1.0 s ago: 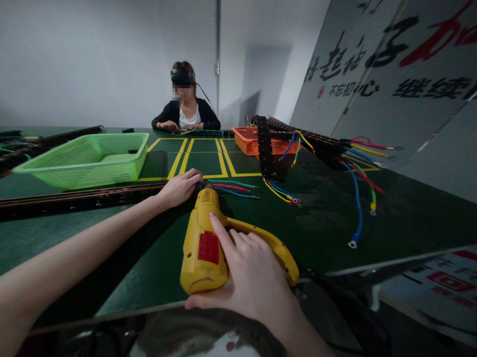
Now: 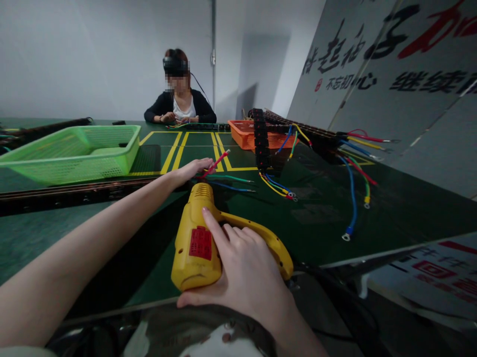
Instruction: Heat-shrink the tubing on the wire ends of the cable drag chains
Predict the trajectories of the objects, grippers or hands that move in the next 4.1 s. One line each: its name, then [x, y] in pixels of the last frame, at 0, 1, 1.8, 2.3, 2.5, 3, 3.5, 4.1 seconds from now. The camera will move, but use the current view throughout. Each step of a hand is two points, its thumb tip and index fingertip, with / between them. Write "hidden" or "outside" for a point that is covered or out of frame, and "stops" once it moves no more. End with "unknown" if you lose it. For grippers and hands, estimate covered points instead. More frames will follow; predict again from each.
yellow heat gun: [199, 239] [205, 231] [241, 215] [202, 220] [199, 220] [221, 217] [229, 218] [192, 220]
left hand: [212, 159]/[214, 171] [197, 181]/[206, 175] [206, 186]/[210, 171] [204, 184]/[211, 171] [203, 184]/[210, 175] [202, 184]/[210, 171] [203, 182]/[207, 174] [204, 186]/[207, 169]
right hand: [172, 312]/[206, 207] [187, 298]/[212, 203] [224, 253]/[252, 194] [182, 273]/[214, 197] [178, 273]/[210, 195] [205, 267]/[231, 195] [210, 262]/[239, 196] [168, 271]/[204, 197]

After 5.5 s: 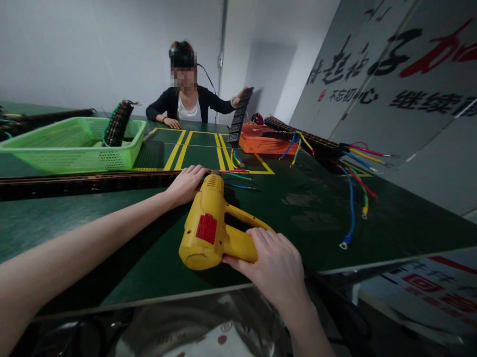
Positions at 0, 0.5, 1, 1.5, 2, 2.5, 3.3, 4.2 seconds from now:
yellow heat gun: [209, 224] [219, 225] [248, 221] [226, 219] [212, 219] [242, 217] [214, 218] [218, 218]
left hand: [205, 185]/[211, 174] [206, 184]/[216, 172] [205, 184]/[216, 172] [205, 185]/[217, 173] [206, 183]/[213, 172] [205, 184]/[211, 172] [200, 179]/[210, 164] [202, 182]/[210, 174]
right hand: [222, 256]/[246, 244] [237, 256]/[256, 240] [266, 252]/[284, 240] [239, 248]/[261, 240] [227, 248]/[251, 240] [256, 247]/[276, 239] [227, 247]/[251, 241] [231, 248]/[253, 234]

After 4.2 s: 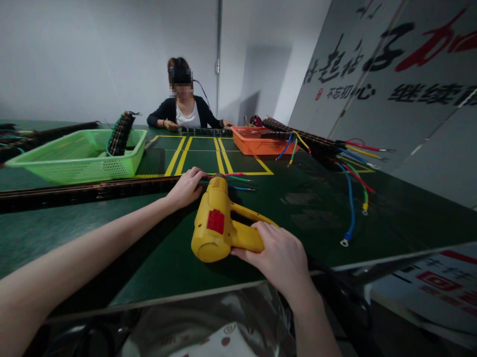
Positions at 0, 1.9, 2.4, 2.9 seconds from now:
yellow heat gun: [216, 220] [243, 214] [205, 220] [192, 220]
right hand: [230, 249]/[251, 234] [258, 240]/[277, 237] [219, 247]/[241, 235] [206, 253]/[230, 233]

